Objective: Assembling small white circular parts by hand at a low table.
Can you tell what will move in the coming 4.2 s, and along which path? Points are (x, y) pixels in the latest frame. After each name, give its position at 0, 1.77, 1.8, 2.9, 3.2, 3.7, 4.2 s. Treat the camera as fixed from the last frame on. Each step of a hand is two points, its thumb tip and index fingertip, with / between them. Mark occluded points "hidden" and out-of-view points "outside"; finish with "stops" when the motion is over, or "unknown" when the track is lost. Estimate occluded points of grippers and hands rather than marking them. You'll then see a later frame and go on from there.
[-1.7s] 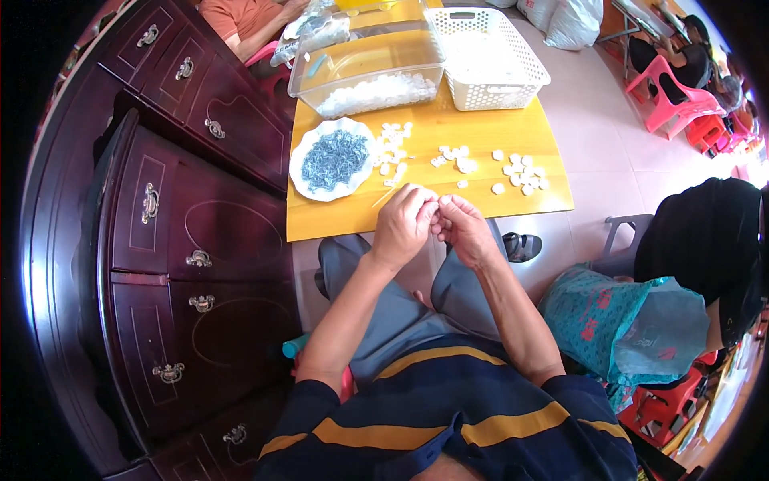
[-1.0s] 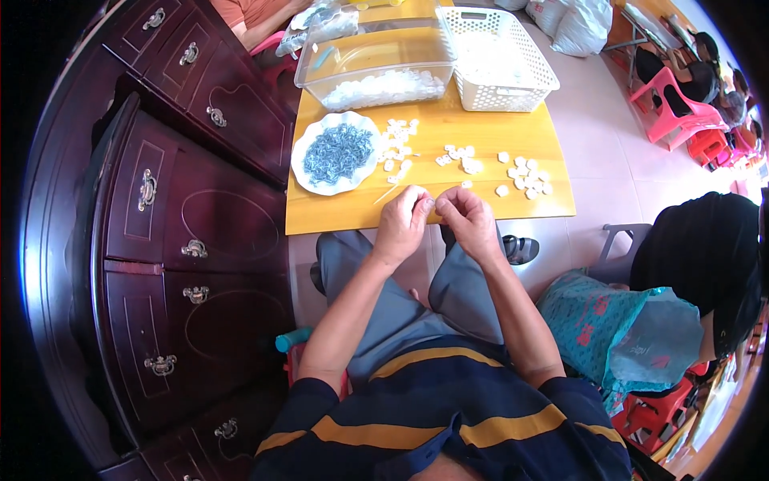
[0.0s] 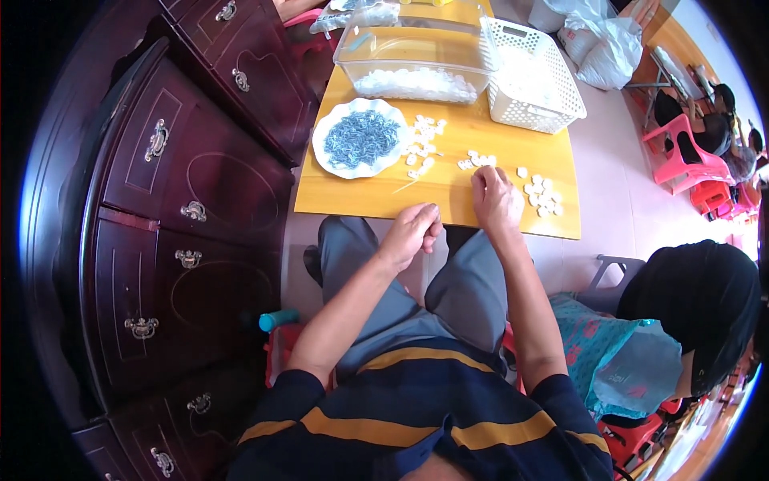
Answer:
small white round plastic base: hidden hidden hidden (453, 249) (451, 254) (440, 257) (441, 260)
left hand: (435, 205)/(437, 225) (452, 284)/(445, 284) (449, 280)/(443, 281) (437, 248)/(438, 241) (441, 253)/(442, 243) (437, 254)/(437, 243) (435, 257)/(437, 244)
right hand: (478, 176)/(481, 178) (434, 198)/(438, 197) (435, 197)/(438, 196) (457, 247)/(454, 241) (456, 252)/(454, 248) (448, 257)/(442, 255) (446, 258)/(440, 260)

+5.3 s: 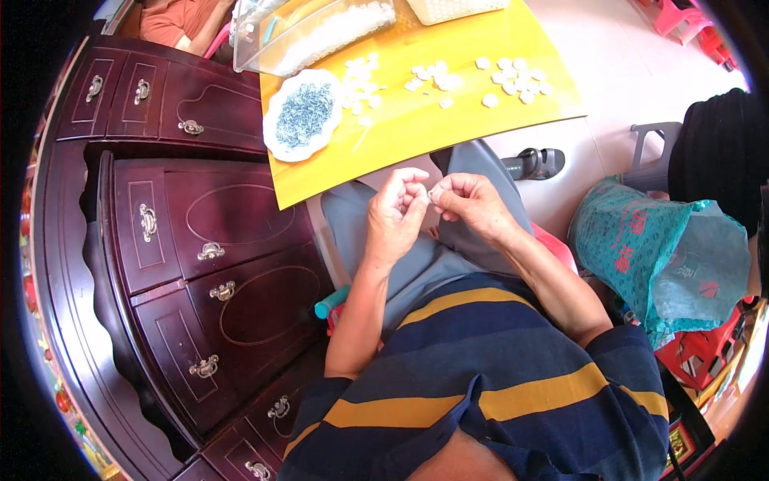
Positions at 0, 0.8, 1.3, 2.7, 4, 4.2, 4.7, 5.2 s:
small white round plastic base: (431, 196) (440, 192) (439, 188) (449, 172) (443, 180) stops
left hand: (424, 196)/(422, 178) (372, 116)/(372, 109) (377, 100)/(375, 99) (433, 181)/(430, 167) (428, 188)/(427, 167) (428, 189)/(427, 168) (430, 190)/(435, 176) (445, 192)/(437, 165)
right hand: (434, 195)/(432, 200) (443, 183)/(441, 189) (442, 181)/(439, 188) (457, 165)/(450, 170) (447, 173)/(442, 181) (447, 173)/(442, 180) (441, 180)/(436, 185) (445, 180)/(438, 183)

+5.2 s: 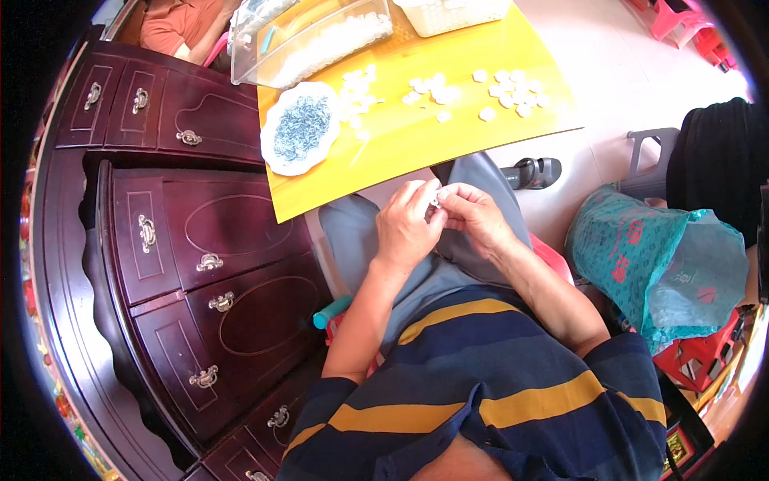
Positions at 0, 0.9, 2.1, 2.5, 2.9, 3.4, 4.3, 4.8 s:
small white round plastic base: (437, 200) (438, 201) hidden (508, 122) stops
left hand: (443, 206)/(435, 179) (441, 207)/(440, 185) (421, 120)/(420, 111) (422, 109)/(420, 109) (453, 167)/(451, 165) (443, 191)/(442, 185) (454, 224)/(450, 223) (449, 220)/(445, 219)
right hand: (442, 194)/(436, 197) (443, 194)/(433, 204) (515, 120)/(519, 125) (518, 119)/(522, 123) (470, 164)/(463, 173) (455, 183)/(451, 193) (438, 115)/(444, 117) (418, 100)/(424, 99)

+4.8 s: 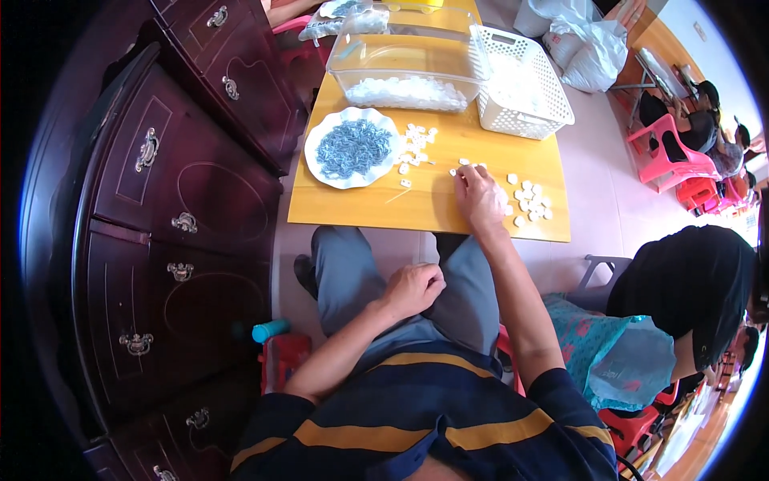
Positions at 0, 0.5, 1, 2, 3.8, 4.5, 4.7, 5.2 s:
left hand: (441, 282)/(436, 280) (440, 282)/(435, 281) (440, 284)/(436, 281) (431, 261)/(431, 263) unknown
right hand: (459, 175)/(461, 177) (441, 193)/(441, 191) (437, 204)/(438, 202) (452, 258)/(447, 256) (448, 265)/(452, 256) (448, 266)/(452, 257) (448, 266)/(454, 258) (452, 264)/(459, 260)

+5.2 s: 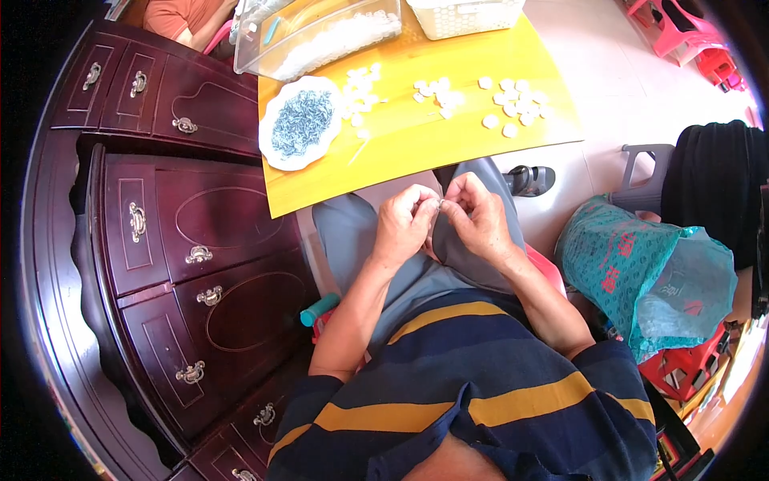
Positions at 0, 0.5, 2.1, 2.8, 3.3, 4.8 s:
small white plastic insert with holes: hidden hidden (426, 185) (434, 192) (436, 196) (437, 198)
left hand: (434, 201)/(435, 204) (431, 170)/(430, 164) (423, 189)/(427, 176) (430, 196)/(436, 181) (434, 200)/(439, 187) (446, 207)/(444, 184)

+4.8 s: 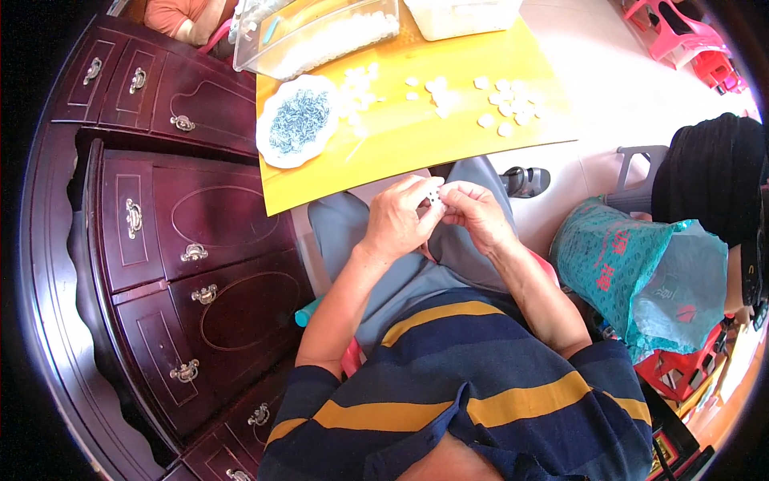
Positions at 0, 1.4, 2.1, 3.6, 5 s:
left hand: (441, 204)/(439, 182) (337, 151)/(330, 131) (306, 158)/(300, 154) (386, 138)/(383, 138) (426, 113)/(418, 111)
right hand: (444, 190)/(437, 195) (451, 185)/(439, 192) (450, 186)/(441, 195) (488, 119)/(491, 118) (459, 181)/(457, 175)

